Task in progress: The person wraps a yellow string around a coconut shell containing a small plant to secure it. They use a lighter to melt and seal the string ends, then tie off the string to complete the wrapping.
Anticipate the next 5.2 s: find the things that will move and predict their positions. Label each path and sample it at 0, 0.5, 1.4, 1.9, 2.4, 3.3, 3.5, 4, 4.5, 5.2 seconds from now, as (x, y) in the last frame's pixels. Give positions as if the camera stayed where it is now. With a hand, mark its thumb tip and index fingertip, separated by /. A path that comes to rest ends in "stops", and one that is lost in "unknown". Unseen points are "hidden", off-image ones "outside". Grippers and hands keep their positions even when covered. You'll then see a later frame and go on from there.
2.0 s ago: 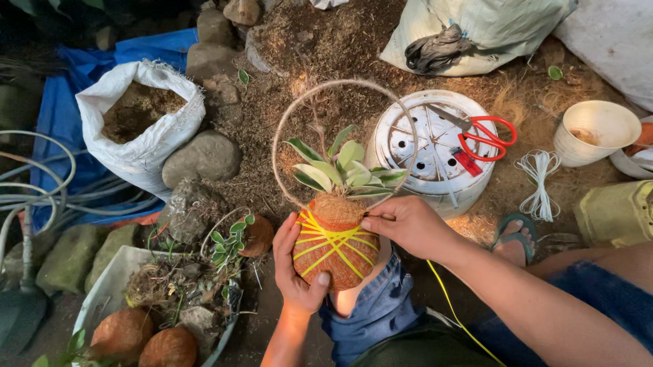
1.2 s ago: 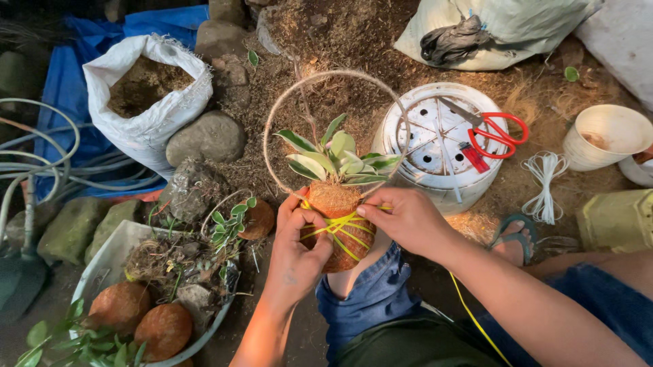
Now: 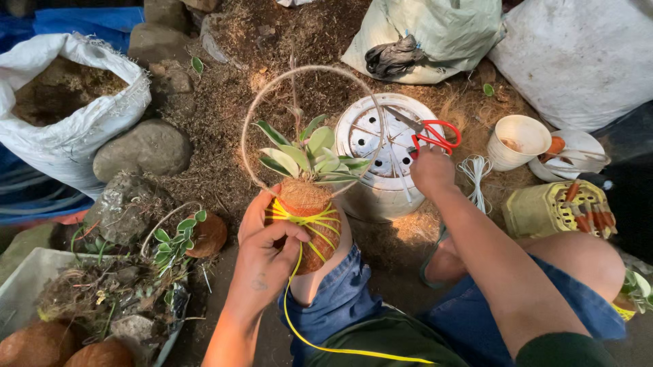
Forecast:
red lighter: (414, 153) (411, 219) stops
right hand: (415, 163)/(425, 154) (412, 209)/(413, 207) (410, 205)/(401, 213) stops

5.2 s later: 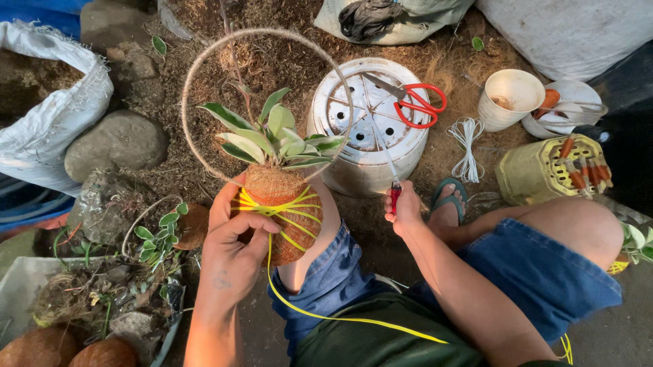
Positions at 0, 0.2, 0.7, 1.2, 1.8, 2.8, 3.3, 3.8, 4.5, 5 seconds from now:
coconut fibre planter with plant and hoop: (276, 206) (275, 207) (273, 208) (276, 205) (284, 210) (277, 211) (277, 211) (273, 213) (272, 216) (278, 220)
yellow string: (272, 211) (271, 212) (269, 211) (270, 210) (275, 214) (271, 217) (270, 216) (267, 219) (267, 221) (276, 227)
red lighter: (395, 197) (404, 191) (394, 121) (404, 132) stops
translucent white glue stick: (384, 146) (384, 146) (384, 146) (386, 141) (456, 117) (387, 170) (393, 230) (383, 251) (380, 140) (389, 146)
left hand: (269, 229)/(275, 228) (265, 232)/(273, 229) (264, 233)/(271, 229) (268, 231)/(273, 227) (273, 234)/(278, 234) (270, 235)/(273, 237) (267, 236)/(270, 238) (267, 235)/(268, 237) (264, 241)/(268, 240) (270, 237)/(258, 217)
right hand: (400, 181)/(391, 192) (422, 173)/(404, 188) (400, 127)/(407, 123) (389, 163)/(410, 162) (380, 184)/(377, 177) (310, 204)/(312, 201) (310, 214)/(308, 204) (319, 215)/(311, 206) (380, 163)/(396, 161) (321, 240)/(318, 243)

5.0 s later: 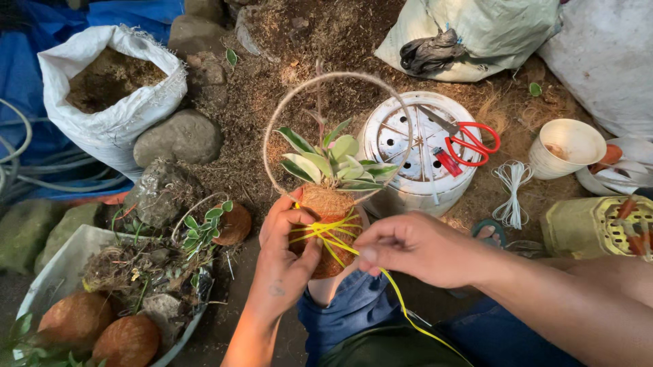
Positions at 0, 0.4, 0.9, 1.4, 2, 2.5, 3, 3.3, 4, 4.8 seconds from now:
coconut fibre planter with plant and hoop: (326, 224) (328, 227) (332, 225) (331, 229) (329, 232) (320, 229) (323, 218) (310, 215) (308, 214) (318, 201)
yellow string: (324, 230) (328, 233) (330, 237) (327, 238) (323, 242) (310, 238) (320, 233) (313, 255) (324, 233) (319, 216)
left hand: (316, 239)/(310, 218) (316, 242)/(295, 204) (346, 252)/(299, 197) (344, 254)/(297, 198) (341, 256)/(295, 202) (306, 249)/(280, 202) (327, 241)/(293, 180) (300, 217)/(280, 185) (285, 207)/(278, 179) (282, 188)/(292, 180)
right hand: (366, 249)/(361, 252) (375, 219)/(386, 221) (377, 211)/(387, 216) (374, 208)/(377, 206) (362, 207)/(354, 188) (352, 205)/(338, 184) (356, 213)/(362, 218) (328, 230)/(340, 237) (363, 233)/(374, 239) (349, 223)/(357, 234)

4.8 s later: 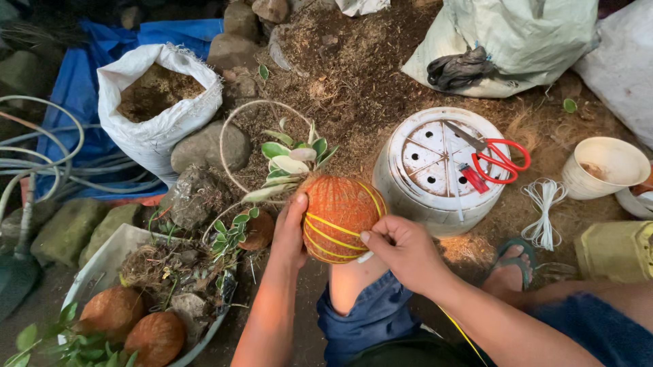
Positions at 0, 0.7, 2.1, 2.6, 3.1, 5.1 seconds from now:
coconut fibre planter with plant and hoop: (337, 214) (341, 214) (360, 209) (362, 210) (350, 212) hidden
yellow string: (337, 228) (348, 249) (374, 234) (377, 242) (364, 241) hidden
left hand: (302, 200)/(313, 193) (326, 219)/(333, 196) (390, 252)/(371, 205) (387, 255)/(367, 204) (371, 252)/(347, 207) unknown
right hand: (365, 236)/(373, 247) (379, 265)/(388, 274) (393, 235)/(401, 202) (428, 249)/(441, 256) (412, 224)/(424, 229) unknown

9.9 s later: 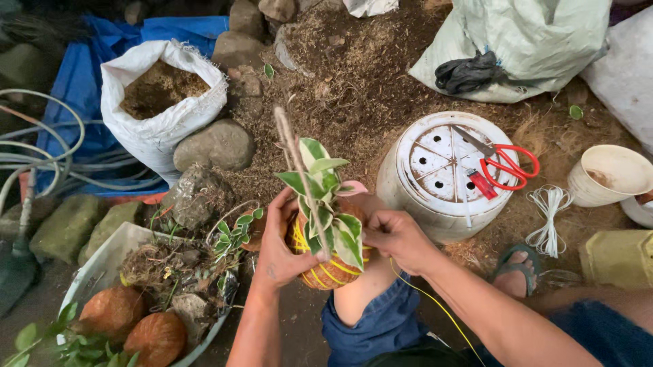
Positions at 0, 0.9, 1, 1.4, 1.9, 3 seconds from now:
coconut fibre planter with plant and hoop: (326, 240) (333, 233) (332, 232) (333, 230) (348, 222) (346, 215)
yellow string: (332, 265) (347, 254) (349, 255) (342, 253) (351, 235) (351, 241)
left hand: (327, 253)/(293, 185) (328, 238)/(323, 208) (323, 238)/(322, 205) (321, 236)/(312, 201) (311, 209)/(338, 185) (333, 223)/(336, 199)
right hand: (360, 233)/(375, 241) (387, 262)/(399, 270) (390, 261)/(403, 269) (377, 254)/(387, 263) (378, 239)/(391, 252) (370, 241)/(382, 240)

